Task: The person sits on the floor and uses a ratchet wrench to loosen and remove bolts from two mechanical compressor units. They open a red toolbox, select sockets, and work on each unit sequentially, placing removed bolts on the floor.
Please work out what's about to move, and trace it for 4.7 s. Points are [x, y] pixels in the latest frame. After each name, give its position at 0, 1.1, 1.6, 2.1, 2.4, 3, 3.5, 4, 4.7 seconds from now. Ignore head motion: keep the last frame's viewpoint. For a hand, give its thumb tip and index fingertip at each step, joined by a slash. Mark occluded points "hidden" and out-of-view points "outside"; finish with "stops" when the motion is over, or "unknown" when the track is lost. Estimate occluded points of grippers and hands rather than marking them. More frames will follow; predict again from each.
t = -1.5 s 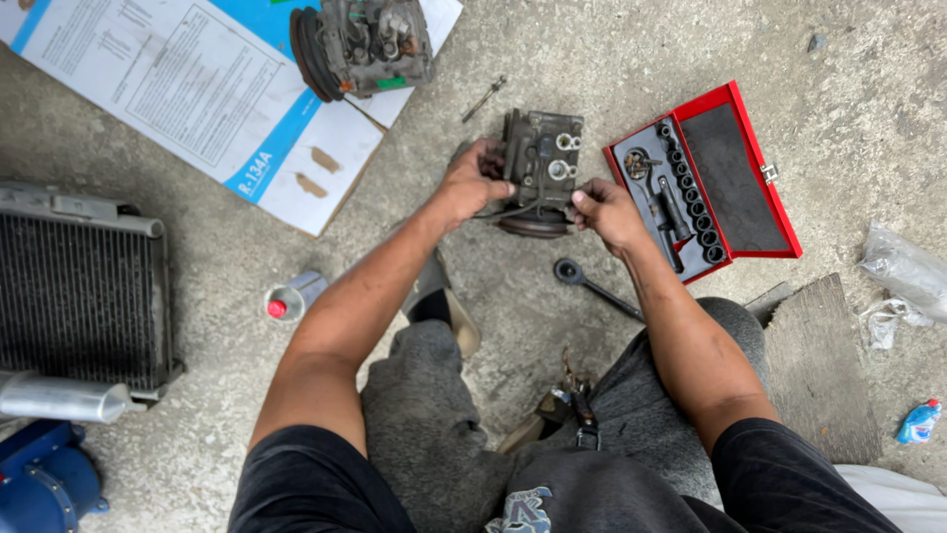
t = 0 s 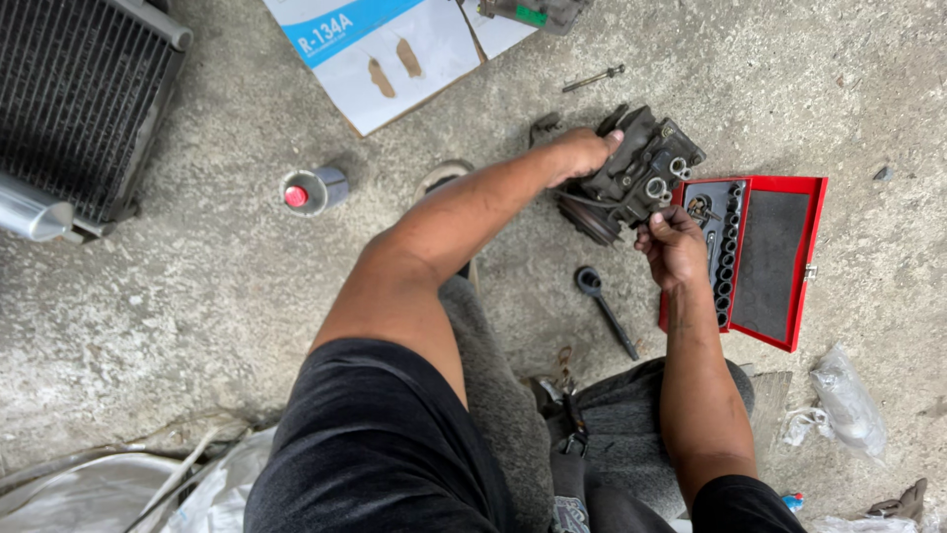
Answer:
left hand: [627, 129]/[605, 153] [613, 174]/[610, 145] [601, 178]/[602, 152] stops
right hand: [657, 212]/[657, 217] [651, 221]/[646, 227] [648, 227]/[642, 229] [640, 231]/[635, 231] [637, 228]/[632, 233] [642, 228]/[632, 234] [637, 227]/[628, 236] [627, 230]/[635, 230] [634, 231]/[638, 230]

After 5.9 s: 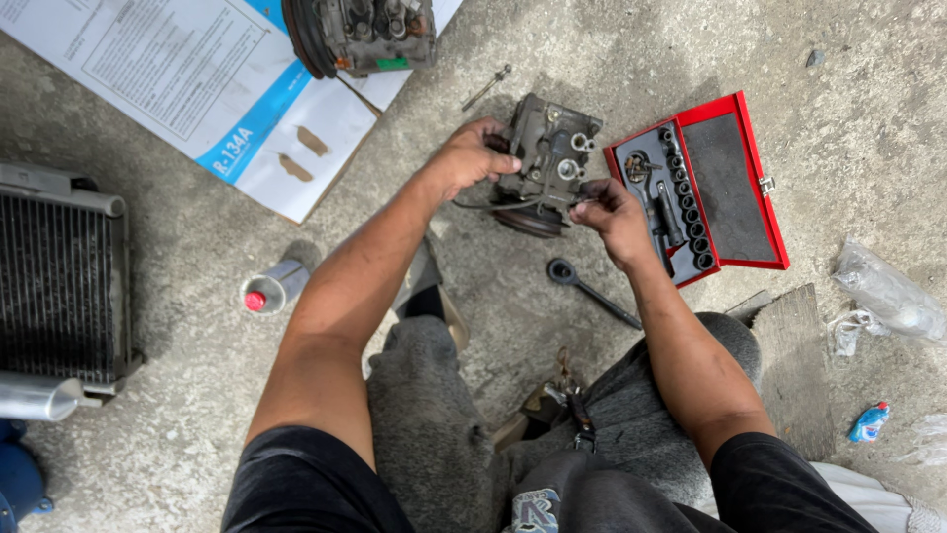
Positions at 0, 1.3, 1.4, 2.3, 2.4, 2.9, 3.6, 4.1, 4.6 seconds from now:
silver compressor with hose fittings and green wire: [363, 33] [363, 33] [363, 33] [363, 33] [363, 33] [363, 33] [379, 23] stops
long steel bolt: hidden hidden hidden [664, 179] [650, 165] [484, 113] [417, 124] [381, 101] [390, 108]
left hand: [518, 166]/[513, 141] [517, 165]/[511, 138] [514, 160]/[508, 133] outside outside outside outside outside outside
right hand: [581, 201]/[581, 195] [582, 202]/[579, 202] [587, 202]/[585, 201] [669, 201]/[661, 195] [646, 202]/[643, 195] [468, 133]/[467, 139] [413, 154]/[405, 149] [378, 134]/[372, 127] [386, 140]/[381, 134]

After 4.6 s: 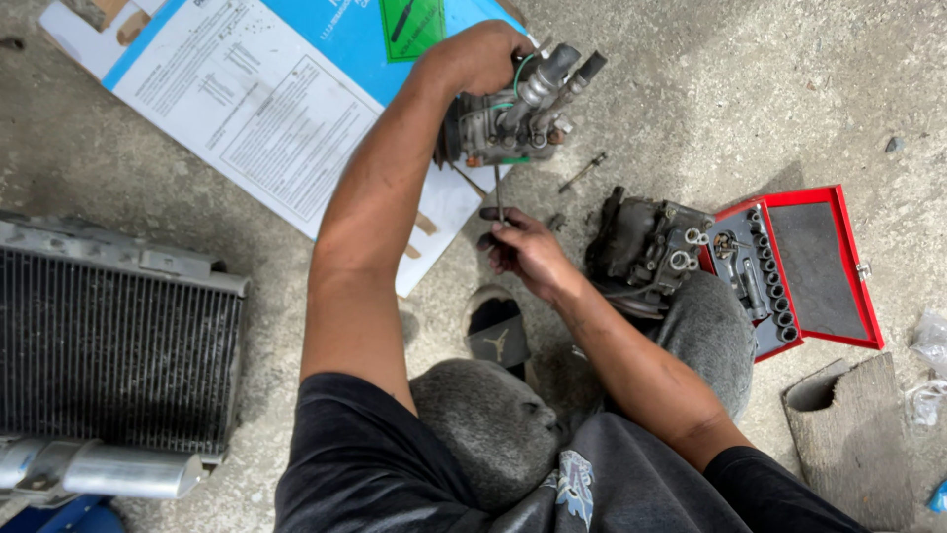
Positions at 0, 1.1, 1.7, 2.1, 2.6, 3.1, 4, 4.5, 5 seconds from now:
long steel bolt: [499, 194] [501, 188] [501, 188] [500, 188] [502, 182] [489, 178] [486, 167] [485, 160] hidden
right hand: [496, 224]/[486, 215] [497, 218]/[486, 207] [499, 220]/[487, 208] [498, 217]/[487, 207] [500, 211]/[489, 200] [484, 207]/[472, 198] [485, 177]/[476, 180] [498, 154]/[473, 166] [493, 156]/[472, 165]

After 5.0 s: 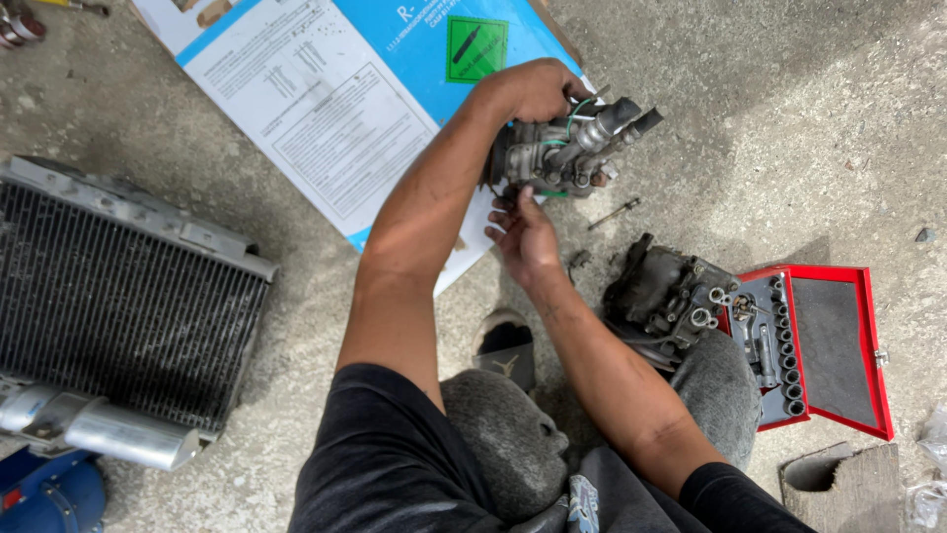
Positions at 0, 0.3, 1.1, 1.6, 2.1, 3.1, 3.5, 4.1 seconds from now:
long steel bolt: [614, 213] [614, 213] [614, 213] [614, 213] [614, 213] [614, 213] [600, 221] [587, 231]
right hand: [530, 190]/[508, 194] [542, 192]/[510, 196] [535, 187]/[509, 193] [526, 186]/[512, 192] [535, 189]/[505, 194] [542, 205]/[528, 214] [620, 187]/[656, 192] [613, 244]/[599, 245]

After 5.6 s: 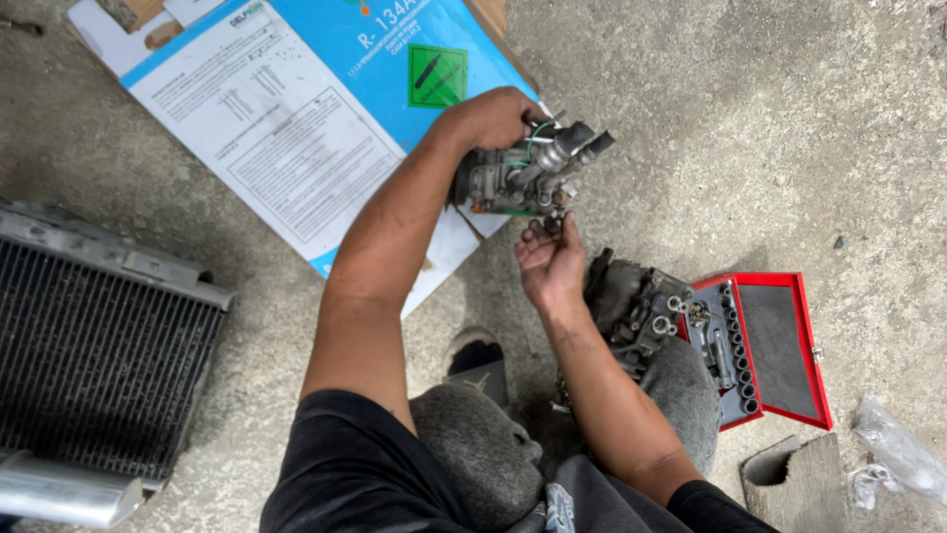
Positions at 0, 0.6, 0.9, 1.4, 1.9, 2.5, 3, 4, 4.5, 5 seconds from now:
silver compressor with hose fittings and green wire: [513, 176] [515, 177] [513, 178] [511, 177] [510, 177] [508, 178] [506, 178] [525, 180] [527, 174] [485, 186]
left hand: [521, 132]/[552, 124] [523, 133]/[553, 126] [522, 134]/[553, 125] [523, 136]/[552, 126] [525, 137]/[552, 125] [525, 138]/[551, 125] [525, 138]/[551, 125] [531, 147]/[541, 113] [552, 133]/[526, 128] [462, 159]/[446, 178]
right hand: [568, 218]/[553, 226] [568, 215]/[548, 219] [569, 219]/[545, 216] [567, 213]/[546, 217] [569, 213]/[547, 213] [573, 207]/[547, 209] [565, 205]/[537, 212] [567, 188]/[544, 191] [581, 195]/[557, 193] [532, 124]/[523, 153]

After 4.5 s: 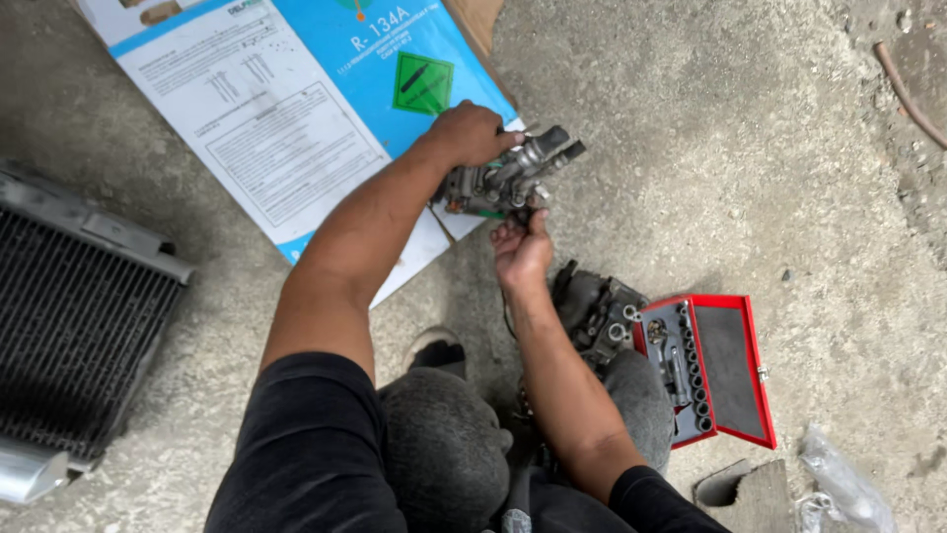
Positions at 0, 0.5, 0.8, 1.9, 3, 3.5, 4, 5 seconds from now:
dark compressor with black wire: [598, 315] [598, 315] [598, 315] [603, 331] [616, 323] [607, 310] stops
silver compressor with hose fittings and green wire: [496, 184] [455, 191] [455, 195] [462, 254] [456, 248] stops
left hand: [521, 144]/[497, 139] [434, 161]/[417, 179] [436, 165]/[419, 184] [435, 230]/[420, 237] [431, 242]/[416, 234] [436, 237]/[420, 228] [438, 237]/[422, 228] [436, 246]/[424, 233]
right hand: [546, 208]/[524, 205] [504, 137]/[494, 164] [507, 142]/[499, 170] [591, 326]/[619, 317] [643, 339]/[675, 333] [561, 418]/[575, 394] [494, 255]/[485, 266] [524, 390]/[554, 374]

